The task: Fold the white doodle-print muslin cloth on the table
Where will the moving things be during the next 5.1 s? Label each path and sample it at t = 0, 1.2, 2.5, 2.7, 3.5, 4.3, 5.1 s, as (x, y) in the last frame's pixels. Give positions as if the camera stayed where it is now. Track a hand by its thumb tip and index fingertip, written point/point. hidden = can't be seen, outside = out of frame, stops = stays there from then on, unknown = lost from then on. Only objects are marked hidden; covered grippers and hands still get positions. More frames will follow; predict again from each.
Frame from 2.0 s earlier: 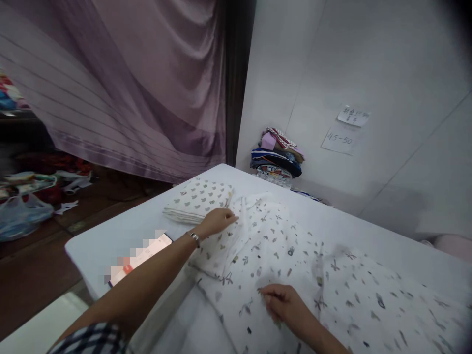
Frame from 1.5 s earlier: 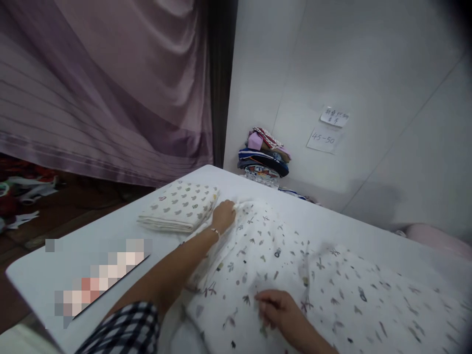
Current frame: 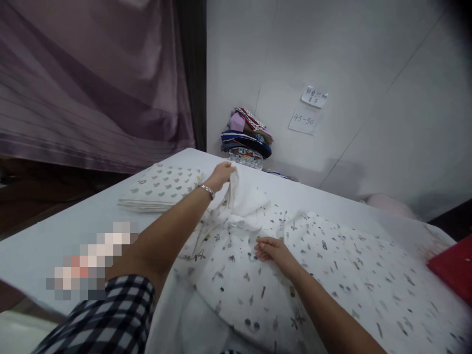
white doodle-print muslin cloth: (291, 258) (289, 263) (288, 265) (290, 264) (299, 274) (301, 271) (301, 270)
left hand: (239, 169)/(237, 171) (236, 157)/(239, 155) (231, 169)/(232, 168) (240, 199)/(244, 198) (239, 251)/(254, 244) (244, 256)/(255, 254) (244, 259)/(254, 263)
right hand: (259, 244)/(256, 242) (246, 220)/(247, 226) (245, 230)/(236, 230) (251, 241)/(249, 242) (255, 257)/(253, 251) (262, 261)/(253, 251) (259, 250)/(259, 258)

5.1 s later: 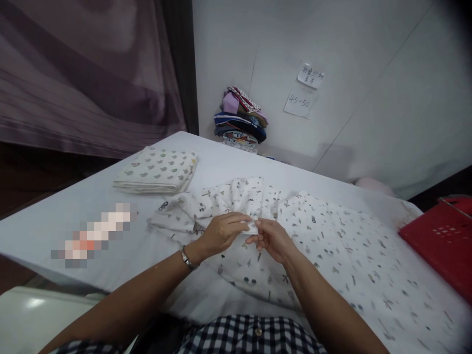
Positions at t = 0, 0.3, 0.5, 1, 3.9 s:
white doodle-print muslin cloth: (291, 234) (292, 235) (293, 235) (270, 252) (210, 222)
left hand: (241, 228)/(250, 231) (239, 229)/(253, 229) (241, 231)/(250, 215) (210, 206)/(205, 193) (88, 204)/(80, 202)
right hand: (255, 220)/(254, 227) (251, 226)/(247, 224) (255, 223)/(251, 220) (254, 196)/(257, 196) (183, 122)/(183, 118)

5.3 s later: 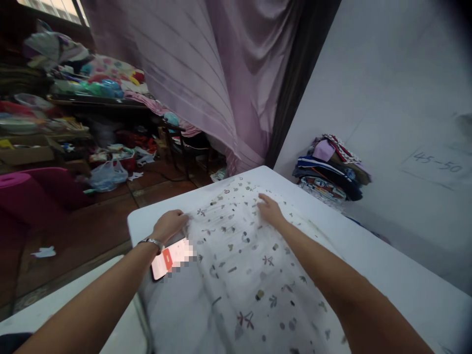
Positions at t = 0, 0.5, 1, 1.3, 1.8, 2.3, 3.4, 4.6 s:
white doodle-print muslin cloth: (273, 295) outside outside outside outside outside (355, 347) (355, 343)
right hand: (257, 205)/(258, 196) (311, 345)/(296, 319) outside outside outside outside outside outside

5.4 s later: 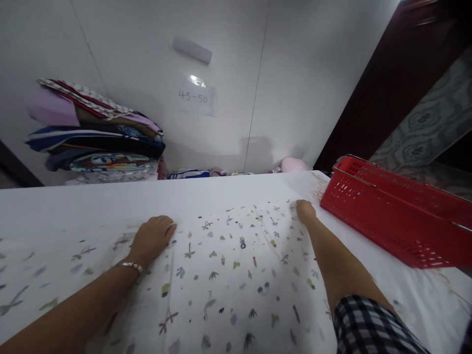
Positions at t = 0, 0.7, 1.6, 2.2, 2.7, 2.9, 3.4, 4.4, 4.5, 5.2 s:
white doodle-print muslin cloth: (181, 290) (187, 282) (185, 284) (185, 284) (186, 279) (186, 279) (182, 291) (179, 318) (178, 318) (179, 314)
left hand: (174, 225)/(172, 229) (176, 224)/(172, 228) (176, 223)/(173, 228) (174, 223)/(171, 228) (173, 223)/(173, 224) (173, 223)/(172, 226) (173, 223)/(172, 227) (177, 232)/(176, 236) (179, 224)/(174, 236) (177, 216)/(177, 217)

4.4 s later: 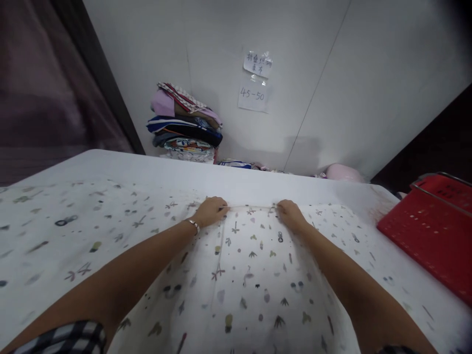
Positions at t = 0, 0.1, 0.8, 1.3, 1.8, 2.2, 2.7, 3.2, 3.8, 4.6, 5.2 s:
left hand: (227, 207)/(225, 211) (229, 202)/(223, 210) (227, 195)/(226, 196) (223, 200)/(222, 199) (228, 202)/(226, 202) (228, 198)/(226, 200) (227, 198)/(227, 199) (218, 192)/(214, 197) (181, 195)/(182, 197) (159, 200)/(162, 198) (168, 190)/(169, 190)
right hand: (281, 210)/(276, 207) (279, 207)/(276, 207) (277, 199)/(275, 200) (277, 204)/(273, 205) (271, 205)/(271, 207) (269, 202)/(268, 202) (267, 201)/(266, 202) (268, 205)/(269, 205) (231, 202)/(233, 202) (211, 203)/(210, 203) (213, 197)/(212, 200)

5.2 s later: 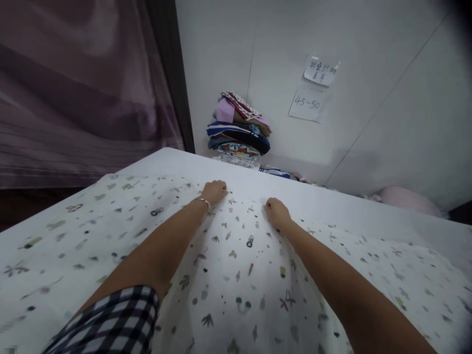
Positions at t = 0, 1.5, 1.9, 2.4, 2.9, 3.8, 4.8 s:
white doodle-print muslin cloth: (269, 285) (264, 281) (264, 278) (264, 281) (273, 289) (273, 283) (274, 276)
left hand: (226, 192)/(226, 191) (194, 190)/(193, 189) (194, 182)/(195, 183) (227, 203)/(229, 195) (247, 217)/(248, 207) (274, 206)/(273, 208) (284, 210)/(287, 206)
right hand: (268, 206)/(267, 208) (234, 219)/(232, 209) (234, 219)/(232, 209) (234, 219)/(231, 208) (298, 240)/(293, 228) (311, 219)/(308, 220) (343, 220)/(336, 217)

